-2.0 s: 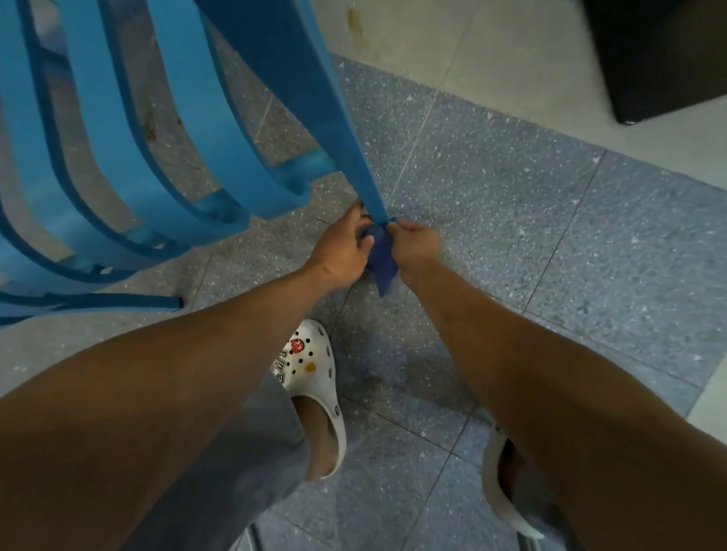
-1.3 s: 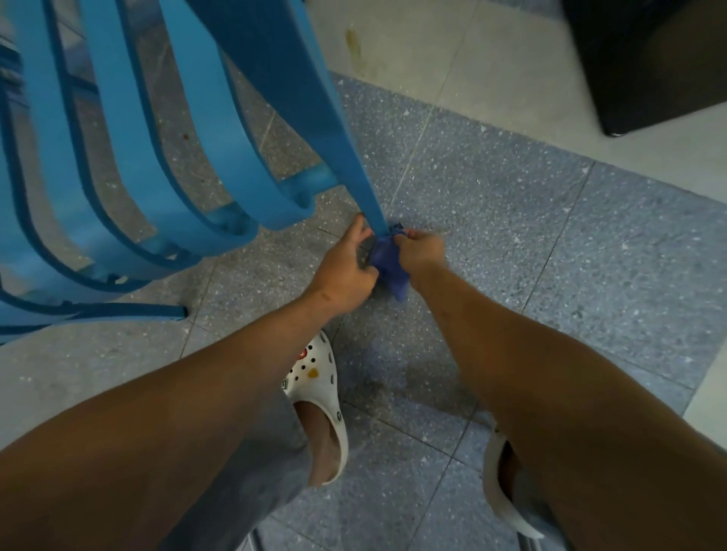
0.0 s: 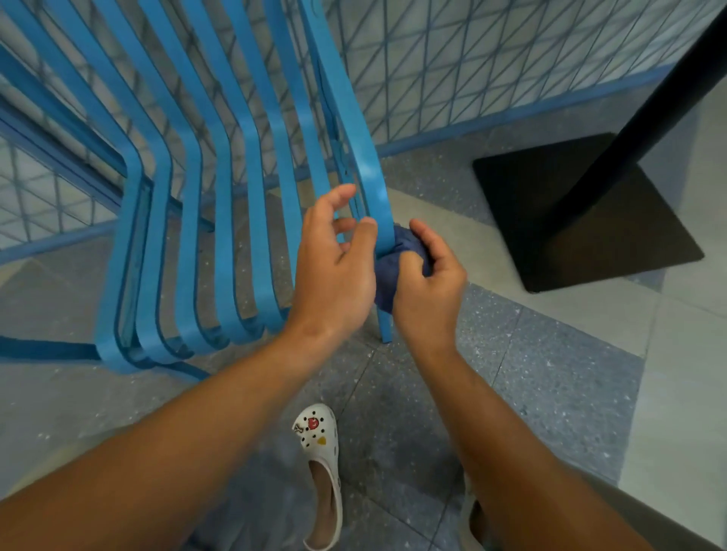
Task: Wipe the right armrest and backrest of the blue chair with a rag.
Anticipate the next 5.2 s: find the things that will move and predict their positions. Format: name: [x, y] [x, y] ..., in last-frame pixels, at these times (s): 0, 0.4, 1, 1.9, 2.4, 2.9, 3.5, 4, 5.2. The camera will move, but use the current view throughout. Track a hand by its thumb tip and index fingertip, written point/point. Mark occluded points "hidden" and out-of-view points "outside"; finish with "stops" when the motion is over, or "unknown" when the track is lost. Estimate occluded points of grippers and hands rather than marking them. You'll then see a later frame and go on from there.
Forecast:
blue slatted metal chair: [222, 148] [208, 138] [205, 143] [186, 165] [195, 159] [209, 163] [190, 181] [187, 176] [177, 183]
dark blue rag: [394, 267] [394, 256] [406, 270] [344, 330] [372, 318] [404, 273] [351, 279] [283, 225] [306, 184]
left hand: [365, 216]/[356, 185] [356, 124]/[364, 119] [348, 114]/[357, 116] [317, 210]/[326, 211] [344, 186]/[321, 181] [324, 241]/[314, 211] [272, 291]/[261, 253] [237, 238]/[253, 227] [222, 229]/[246, 231]
right hand: [409, 257]/[411, 224] [408, 218]/[390, 194] [407, 222]/[386, 208] [348, 290]/[327, 308] [372, 278]/[346, 291] [413, 232]/[382, 245] [351, 224]/[323, 219] [253, 198]/[252, 190] [276, 145]/[276, 145]

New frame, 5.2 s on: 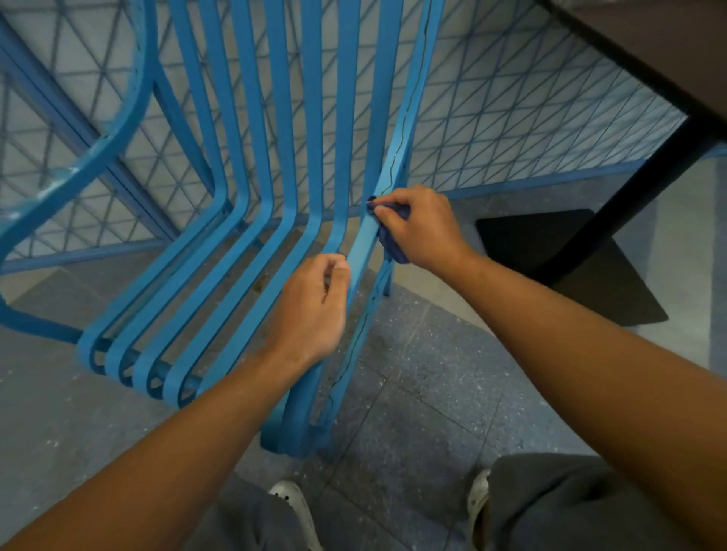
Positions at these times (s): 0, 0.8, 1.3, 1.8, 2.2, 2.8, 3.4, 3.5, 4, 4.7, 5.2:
blue slatted metal chair: [286, 222] [291, 214] [289, 209] [288, 205] [291, 203] [292, 202] [291, 204] [292, 207] [292, 202] [293, 206] [299, 213]
dark blue rag: [390, 233] [385, 243] [385, 236] [387, 234] [402, 174] [409, 145] [411, 151] [409, 180] [410, 161] [407, 177] [413, 206]
left hand: [343, 259]/[350, 262] [352, 242]/[346, 229] [359, 237]/[361, 247] [361, 235]/[364, 243] [367, 232]/[364, 247] [374, 198]/[374, 189] [382, 200]/[375, 175] [381, 200]/[378, 174] [382, 202]/[373, 177] [389, 214]/[382, 176] [389, 236]/[379, 200]
right hand: [375, 205]/[371, 204] [369, 218]/[368, 220] [372, 215]/[372, 218] [376, 212]/[378, 216] [396, 149]/[395, 155] [403, 125]/[403, 126] [401, 131]/[400, 132] [393, 159]/[394, 161] [400, 140]/[401, 143] [396, 154]/[397, 159] [397, 187]/[401, 187]

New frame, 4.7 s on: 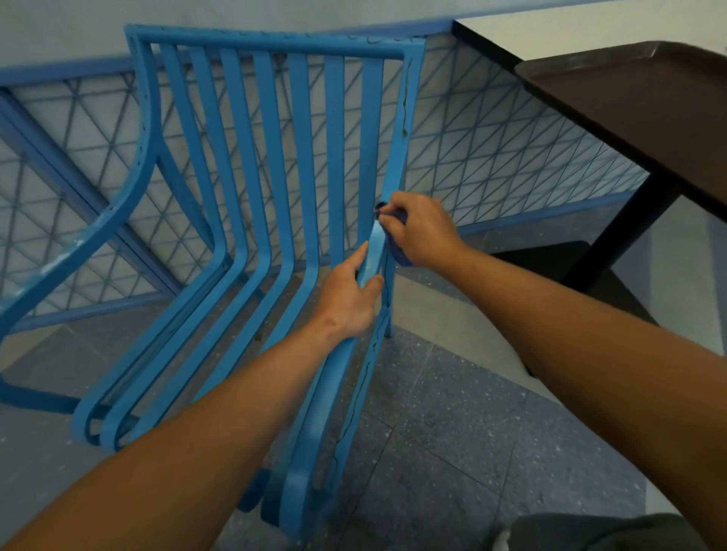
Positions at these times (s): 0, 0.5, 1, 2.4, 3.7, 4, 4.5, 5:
dark blue rag: [395, 235] [402, 265] [417, 176] [437, 127] [441, 115] [437, 117] [432, 97] [423, 169]
left hand: [380, 272]/[371, 235] [381, 294]/[370, 259] [403, 228]/[389, 208] [400, 229]/[397, 211] [399, 229]/[402, 210] [399, 229]/[400, 207] [400, 228]/[400, 207] [395, 211]/[401, 238]
right hand: [383, 215]/[385, 219] [386, 248]/[389, 246] [408, 167]/[411, 167] [417, 117]/[421, 112] [419, 104]/[423, 95] [423, 99]/[427, 90] [440, 47]/[451, 60] [425, 128]/[430, 153]

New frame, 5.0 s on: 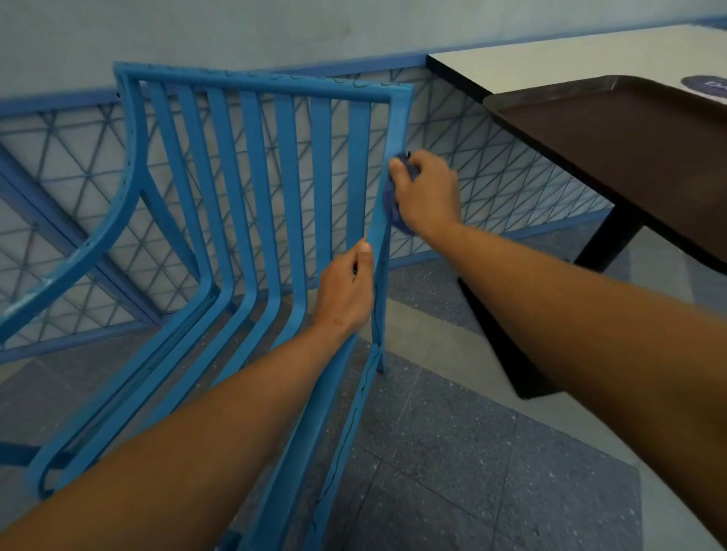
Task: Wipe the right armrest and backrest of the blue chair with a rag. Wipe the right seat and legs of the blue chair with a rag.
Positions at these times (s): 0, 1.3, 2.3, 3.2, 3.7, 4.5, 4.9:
blue slatted metal chair: [271, 299] [269, 325] [287, 322] [311, 289] [304, 293] [297, 303] [296, 302]
dark blue rag: [396, 199] [359, 445] [392, 383] [357, 373] [339, 358] [301, 378] [339, 433]
left hand: [368, 242]/[376, 268] [316, 396]/[307, 358] [335, 482]/[309, 436] [276, 413]/[263, 366] [268, 395]/[264, 364] [259, 398]/[257, 372] [244, 407]/[242, 386]
right hand: [396, 160]/[403, 183] [330, 381]/[350, 407] [356, 331]/[362, 342] [362, 312]/[358, 345] [359, 307]/[345, 324] [288, 364]/[291, 359] [323, 397]/[322, 399]

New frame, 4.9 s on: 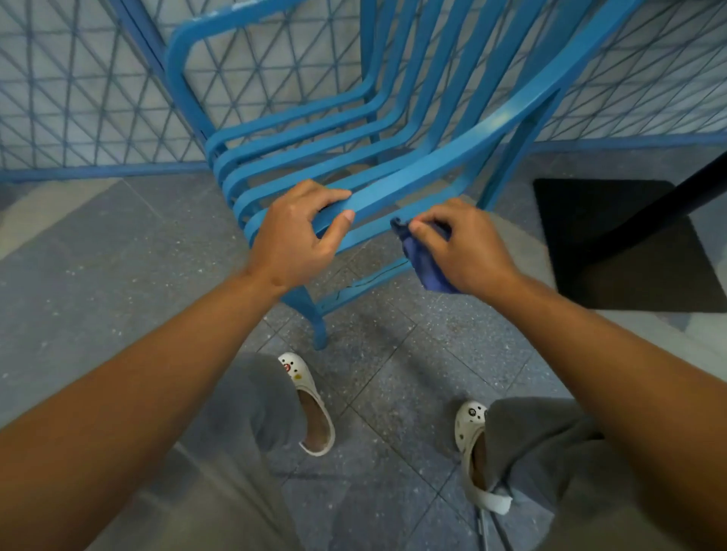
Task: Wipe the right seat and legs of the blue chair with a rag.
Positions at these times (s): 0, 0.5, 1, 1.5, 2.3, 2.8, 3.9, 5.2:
blue slatted metal chair: [392, 136] [382, 149] [374, 175] [371, 175] [382, 160] [379, 162] [386, 160] [388, 155]
dark blue rag: [423, 259] [418, 313] [344, 320] [339, 314] [349, 307] [375, 300] [385, 297] [369, 301]
left hand: [347, 210]/[344, 194] [334, 308]/[325, 323] [304, 299]/[302, 305] [302, 299]/[298, 306] [303, 300]/[298, 306] [304, 300]/[300, 304] [307, 298]/[305, 308] [349, 322]/[346, 291]
right hand: [415, 223]/[412, 227] [419, 272]/[408, 286] [340, 306]/[342, 292] [337, 298]/[338, 294] [348, 287]/[350, 288] [373, 276]/[374, 277] [382, 274]/[381, 277] [365, 281]/[365, 279]

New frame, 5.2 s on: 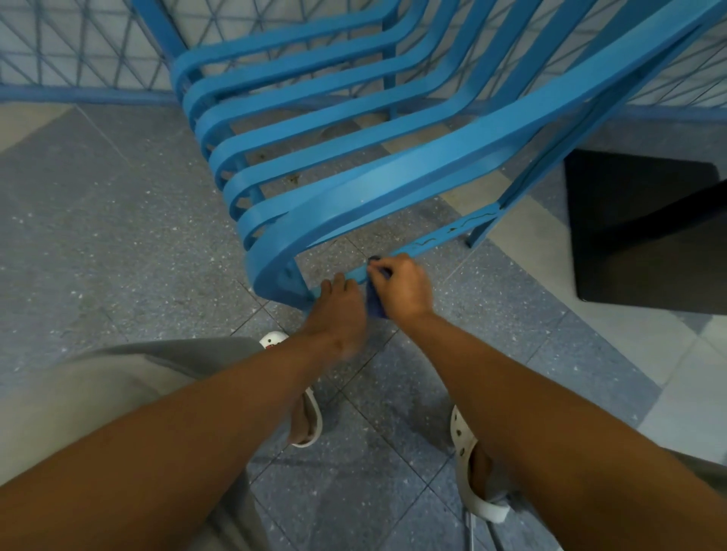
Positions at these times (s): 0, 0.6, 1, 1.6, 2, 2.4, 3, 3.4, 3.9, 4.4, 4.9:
blue slatted metal chair: [423, 108] [429, 96] [429, 96] [429, 96] [429, 96] [421, 123] [425, 123] [426, 124] [427, 127] [431, 125] [430, 115]
dark blue rag: [375, 291] [396, 272] [413, 219] [401, 301] [434, 311] [401, 280] [407, 279] [445, 268] [458, 266] [433, 274] [432, 265]
left hand: [349, 315]/[347, 277] [394, 305]/[380, 289] [320, 206]/[314, 180] [359, 221]/[359, 219] [392, 282]/[389, 272] [366, 277]/[364, 262] [362, 274]/[364, 259] [361, 274]/[364, 263] [360, 274]/[364, 264] [366, 274]/[364, 264] [361, 279]/[364, 259]
right hand: [371, 266]/[371, 263] [398, 239]/[395, 234] [435, 170]/[434, 159] [400, 269]/[399, 254] [431, 286]/[430, 273] [396, 253]/[397, 250] [406, 251]/[405, 247] [446, 232]/[441, 234] [453, 227]/[451, 230] [429, 244]/[428, 241] [444, 232]/[435, 236]

